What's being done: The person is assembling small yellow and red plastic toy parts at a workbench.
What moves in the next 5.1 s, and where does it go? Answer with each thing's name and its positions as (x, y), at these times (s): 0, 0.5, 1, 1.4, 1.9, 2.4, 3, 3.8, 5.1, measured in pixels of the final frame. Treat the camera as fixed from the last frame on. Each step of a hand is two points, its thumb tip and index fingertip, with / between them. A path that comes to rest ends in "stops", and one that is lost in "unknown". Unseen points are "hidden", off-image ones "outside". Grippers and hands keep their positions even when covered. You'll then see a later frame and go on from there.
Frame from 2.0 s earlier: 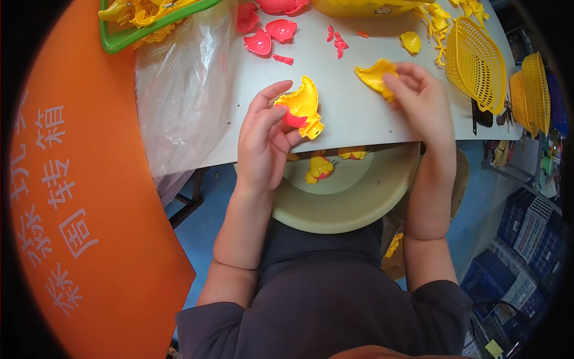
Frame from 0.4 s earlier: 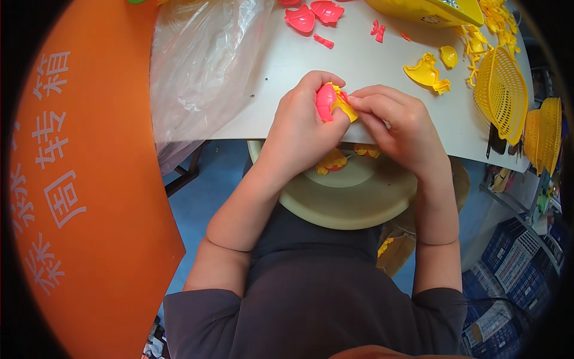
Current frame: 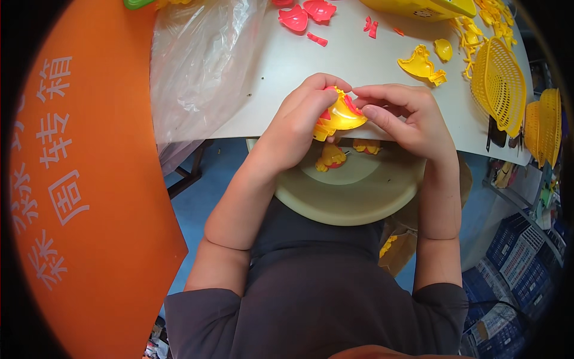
yellow toy shell half with red belly: (338, 115) (342, 118) (336, 100) (352, 88) (354, 97) (368, 112) (372, 116) (365, 107) (363, 102)
plain yellow toy shell half: (422, 66) (422, 66) (417, 63) (384, 89) (390, 109) (391, 112) (393, 117) (378, 98) (380, 108)
red toy spine strip: (352, 105) (351, 105) (344, 80) (350, 74) (363, 82) (381, 92) (385, 101) (370, 104) hidden
left hand: (335, 93)/(346, 94) (338, 98)/(352, 97) (329, 93)/(328, 73) (360, 100)/(340, 69) (366, 120)/(356, 79) (368, 126)/(370, 94) (374, 135)/(380, 106) (367, 112)/(371, 86) (366, 134)/(366, 71)
right hand: (367, 112)/(359, 98) (361, 117)/(358, 106) (420, 63)/(435, 63) (391, 93)/(396, 72) (390, 122)/(392, 82) (392, 129)/(393, 81) (384, 140)/(382, 86) (385, 110)/(385, 92) (384, 95)/(363, 80)

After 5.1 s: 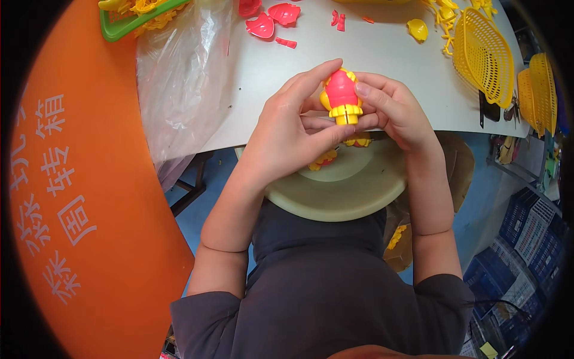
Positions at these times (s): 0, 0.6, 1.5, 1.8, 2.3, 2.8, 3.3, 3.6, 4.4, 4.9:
yellow toy shell half with red belly: (339, 97) (348, 105) (312, 92) (312, 97) (303, 86) (315, 97) (318, 97) (317, 102) (318, 103) (326, 110)
plain yellow toy shell half: (353, 101) (364, 106) (382, 76) stops
red toy spine strip: hidden hidden (328, 84) (329, 96) (322, 86) (336, 100) (340, 103) (339, 108) (338, 108) (345, 116)
small metal pin: hidden hidden hidden hidden hidden (342, 72) (339, 75) (336, 82) (335, 87) (342, 90)
left hand: (345, 128)/(337, 66) (341, 130)/(356, 77) (291, 99)/(301, 69) (291, 107)/(305, 74) (311, 87)/(308, 67) (319, 89)/(321, 82) (319, 90)/(325, 83) (321, 95)/(328, 85) (328, 92)/(329, 86) (332, 103)/(333, 94)
right hand: (358, 87)/(338, 75) (362, 136)/(343, 72) (432, 15)/(430, 7) outside outside (349, 76)/(340, 73) (353, 79)/(347, 68) (353, 90)/(347, 81) (345, 88)/(338, 81) (353, 95)/(346, 89)

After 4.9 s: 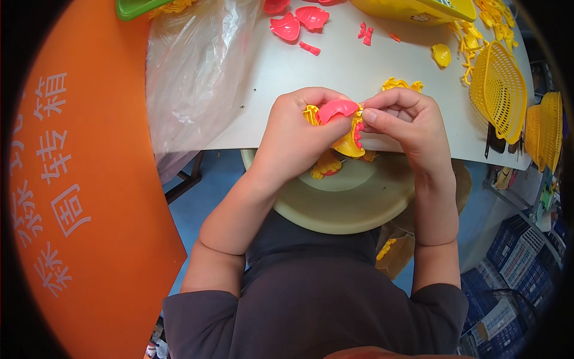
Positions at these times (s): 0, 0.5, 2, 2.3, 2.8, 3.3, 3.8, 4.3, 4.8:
yellow toy shell half with red belly: (341, 125) (320, 104) (360, 125) (368, 132) (370, 124) (367, 129) (368, 126) (366, 134) (369, 122)
plain yellow toy shell half: (401, 86) (390, 101) (384, 128) (390, 132) (393, 130) (389, 122) (394, 126) (384, 125) (377, 107)
red toy spine strip: (359, 134) (337, 93) (372, 109) (379, 115) (383, 115) (380, 117) (383, 113) stops
small metal pin: (361, 107) (323, 73) (373, 131) (384, 139) (383, 141) (374, 144) (394, 140) (372, 134) (366, 121)
left hand: (348, 119)/(349, 109) (301, 87)/(317, 79) (367, 157)/(357, 138) (371, 162)/(361, 141) (375, 162)/(362, 129) (383, 154)/(381, 109) (379, 163)/(371, 106) (386, 172)/(384, 104) (361, 143)/(369, 89)
right hand: (371, 114)/(364, 107) (396, 98)/(407, 84) (378, 155)/(375, 91) (378, 159)/(375, 96) (377, 154)/(386, 96) (366, 145)/(388, 95) (403, 143)/(383, 91) (378, 146)/(385, 92) (389, 123)/(382, 89)

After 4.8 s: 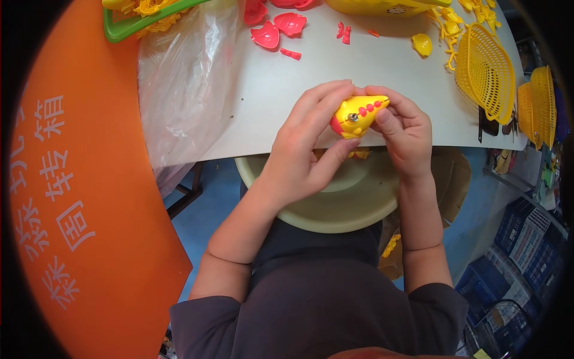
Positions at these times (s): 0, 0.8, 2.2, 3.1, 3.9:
yellow toy shell half with red belly: (355, 118) (344, 111) (335, 136) (331, 127) (342, 179)
plain yellow toy shell half: (361, 102) (351, 96) (343, 129) (329, 112) (344, 174)
red toy spine strip: (370, 108) (355, 101) hidden hidden hidden
small metal pin: (352, 118) (330, 93) hidden (357, 129) hidden
left hand: (350, 140)/(351, 86) (340, 116)/(336, 89) (309, 117)/(325, 96) (330, 139)/(322, 100) outside
right hand: (375, 118)/(366, 85) (361, 110)/(359, 88) (341, 146)/(351, 98) (337, 150)/(340, 104) (350, 190)/(352, 168)

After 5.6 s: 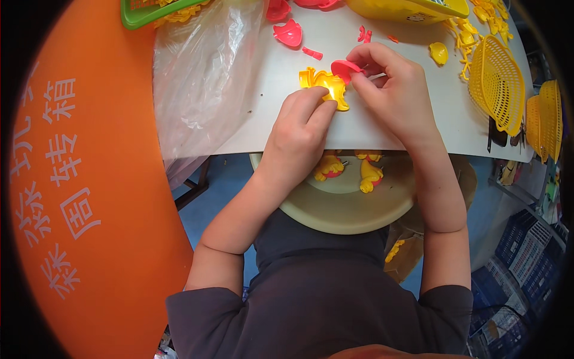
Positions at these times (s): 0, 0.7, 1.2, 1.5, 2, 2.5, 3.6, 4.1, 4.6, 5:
yellow toy shell half with metal pin: (326, 88) (333, 90) (334, 92) (333, 92) (338, 94) stops
red toy belly piece: (345, 70) (393, 76) (403, 70) (347, 76) (340, 73) (339, 79) (336, 82) (337, 82) stops
left hand: (325, 120)/(331, 104) (324, 121)/(333, 107) (324, 123)/(335, 109) (325, 125)/(336, 110) (327, 127)/(338, 113) (326, 128)/(339, 112) (326, 127)/(334, 110) (326, 128)/(335, 112) (335, 127)/(347, 106) (334, 127)/(349, 107)
right hand: (355, 73)/(350, 59) (396, 76)/(401, 62) (401, 78)/(400, 63) (368, 74)/(358, 53) (359, 79)/(356, 69) (358, 83)/(359, 80) (350, 86)/(356, 85) (353, 87)/(358, 85) (352, 82)/(352, 75) (369, 91)/(346, 75)

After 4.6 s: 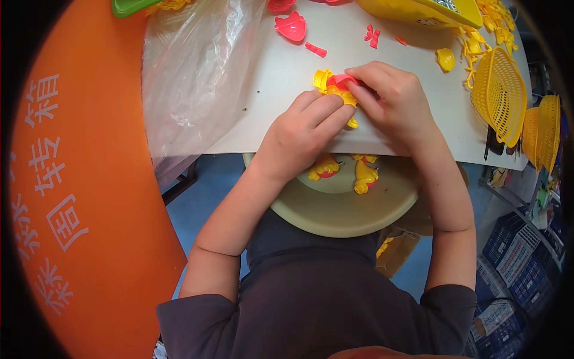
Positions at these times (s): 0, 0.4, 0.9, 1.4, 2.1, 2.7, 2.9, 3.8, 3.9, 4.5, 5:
yellow toy shell half with metal pin: (338, 94) (339, 94) (340, 92) (328, 98) (331, 108) (337, 111) (339, 114) (345, 110) stops
red toy belly piece: (342, 81) (343, 83) (342, 80) (329, 84) (333, 94) (338, 97) stops
red toy spine strip: (375, 39) (375, 39) (375, 39) (375, 39) (390, 42) (369, 105) (359, 108) (357, 99) stops
left hand: (333, 129)/(348, 108) (332, 129)/(350, 109) (332, 124)/(350, 104) (329, 127)/(344, 103) (335, 115)/(323, 75) (340, 119)/(325, 82) (335, 132)/(325, 95) (335, 128)/(327, 103) (334, 127)/(325, 101) (335, 125)/(328, 99) (338, 124)/(330, 99)
right hand: (354, 83)/(355, 75) (371, 93)/(348, 75) (369, 92)/(344, 73) (385, 55)/(389, 44) (392, 55)/(399, 56) (369, 114)/(369, 105) (365, 117)/(366, 108) (371, 110)/(361, 100) (372, 109)/(363, 98) (368, 103)/(363, 95) (368, 112)/(369, 108)

